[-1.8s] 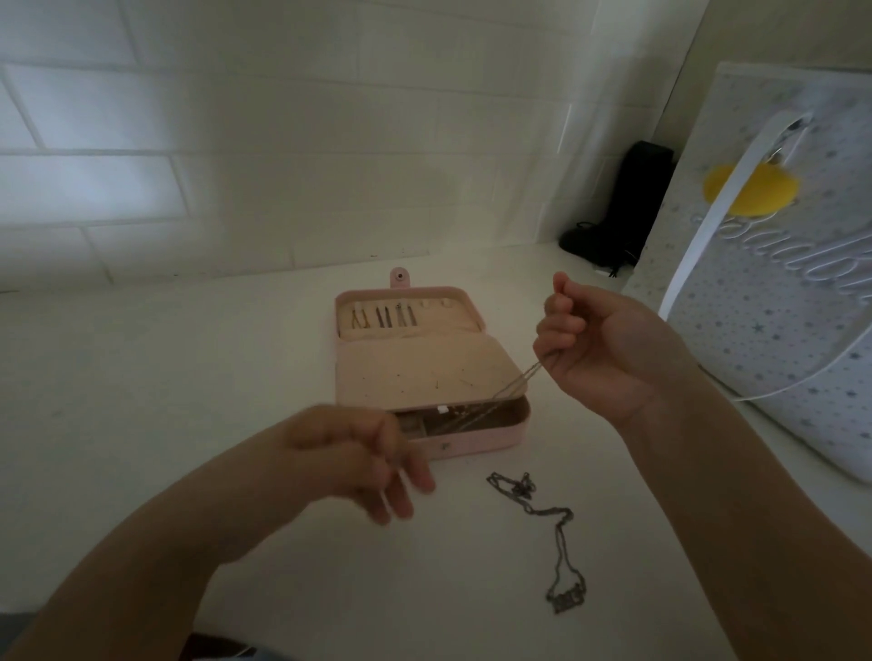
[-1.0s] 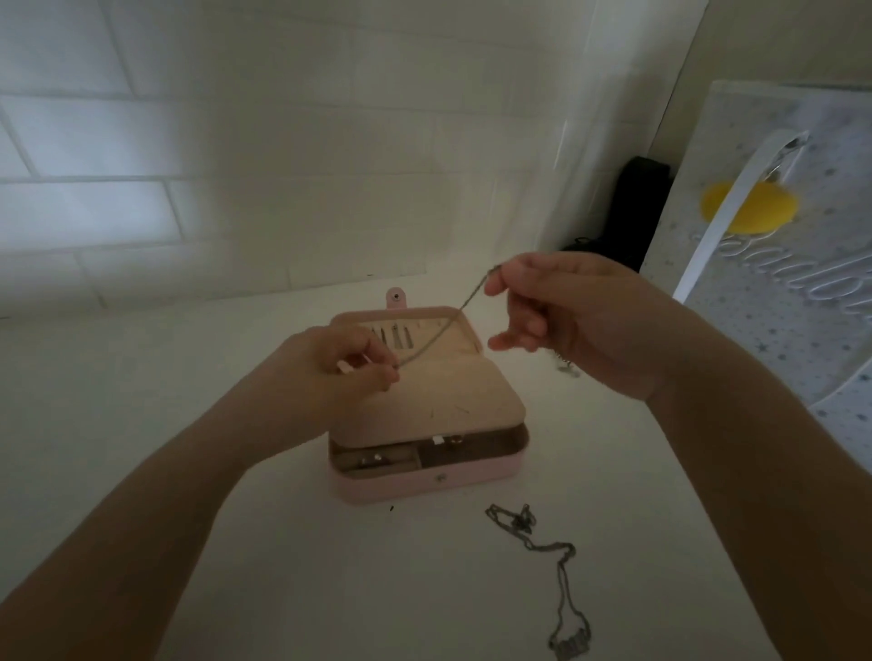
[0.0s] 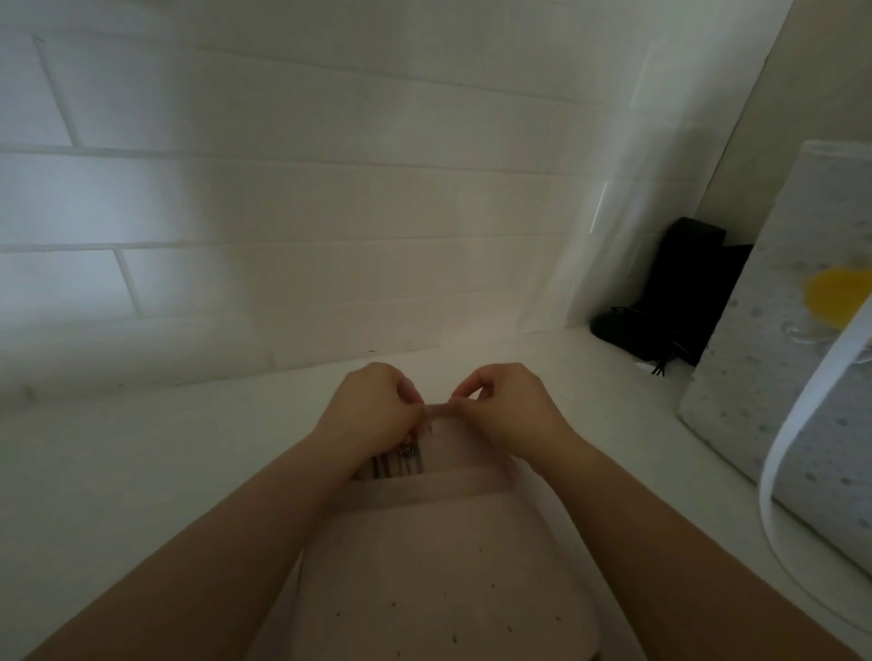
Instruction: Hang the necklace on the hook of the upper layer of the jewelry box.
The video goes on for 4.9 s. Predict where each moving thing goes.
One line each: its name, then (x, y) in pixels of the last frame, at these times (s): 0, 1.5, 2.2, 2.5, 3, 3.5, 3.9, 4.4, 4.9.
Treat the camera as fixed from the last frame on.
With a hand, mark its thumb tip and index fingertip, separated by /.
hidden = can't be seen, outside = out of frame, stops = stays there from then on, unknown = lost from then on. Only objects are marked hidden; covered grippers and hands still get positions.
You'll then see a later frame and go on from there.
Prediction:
thin silver chain necklace: (436, 406) (440, 450) (461, 422) (458, 428) (443, 460) stops
dark chain necklace with pendant: outside outside outside outside outside outside outside outside (534, 644)
pink jewelry box: (439, 556) (439, 556) (441, 568) (441, 566) (438, 557) (436, 583) stops
left hand: (419, 405)/(425, 420) (370, 406)/(377, 396) (360, 356)/(372, 349) (360, 362)/(372, 351) (348, 397)/(373, 391) (435, 520)/(475, 515) outside outside outside
right hand: (446, 396)/(448, 400) (452, 425)/(445, 434) (498, 441)/(450, 433) (482, 478)/(443, 473) (506, 452)/(462, 431) (533, 651)/outside outside outside outside

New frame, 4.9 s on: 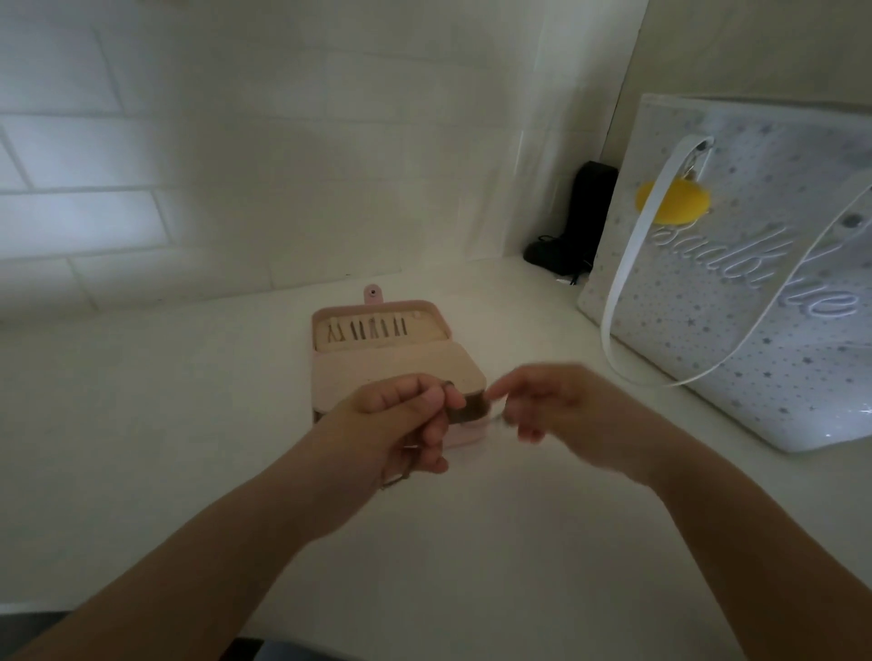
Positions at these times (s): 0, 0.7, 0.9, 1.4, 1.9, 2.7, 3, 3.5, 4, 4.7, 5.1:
dark chain necklace with pendant: (456, 409) (425, 282) (417, 239) (413, 300) (419, 311) (433, 320) (425, 313) (434, 329) (421, 307) (424, 306) (437, 292)
left hand: (446, 396)/(465, 411) (422, 261)/(440, 274) (398, 241)/(418, 248) (407, 287)/(394, 298) (406, 303)/(394, 299) (416, 299)/(431, 297) (417, 294)/(428, 297) (418, 305)/(420, 297) (341, 304)/(343, 309) (324, 254)/(330, 253) (325, 254)/(332, 253)
right hand: (507, 407)/(483, 407) (428, 281)/(416, 300) (423, 243)/(412, 250) (411, 289)/(417, 295) (428, 300)/(430, 299) (420, 298)/(416, 313) (428, 309)/(427, 323) (410, 297)/(402, 313) (410, 298)/(407, 291) (423, 291)/(416, 296) (431, 312)/(426, 310)

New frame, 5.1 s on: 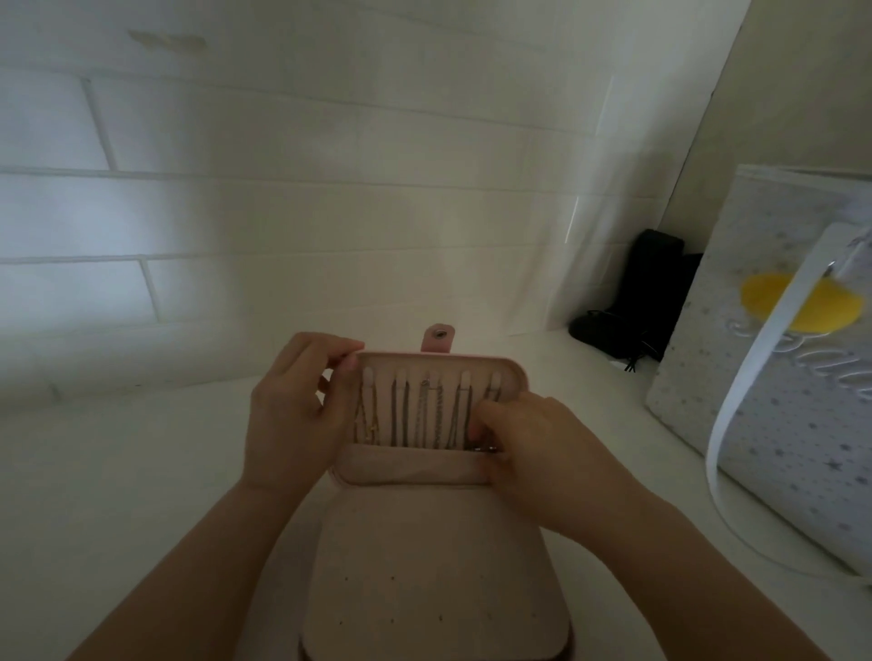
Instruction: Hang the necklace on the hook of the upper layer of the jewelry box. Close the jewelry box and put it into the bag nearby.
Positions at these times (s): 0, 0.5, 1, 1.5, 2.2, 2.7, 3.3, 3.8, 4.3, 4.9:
pink jewelry box: (435, 525) (437, 517) (438, 514) (447, 574) (442, 572) (443, 567) (476, 559) outside outside outside
left hand: (346, 354)/(356, 351) (340, 353)/(351, 350) (342, 350)/(353, 346) (354, 480)/(365, 434) outside/(416, 619) outside/(431, 583) (440, 627)/(400, 504) outside outside outside
right hand: (481, 437)/(473, 430) (458, 448)/(458, 437) (486, 405)/(488, 406) (564, 469)/(558, 433) outside/(455, 548) outside/(461, 566) (564, 593)/(556, 515) unknown

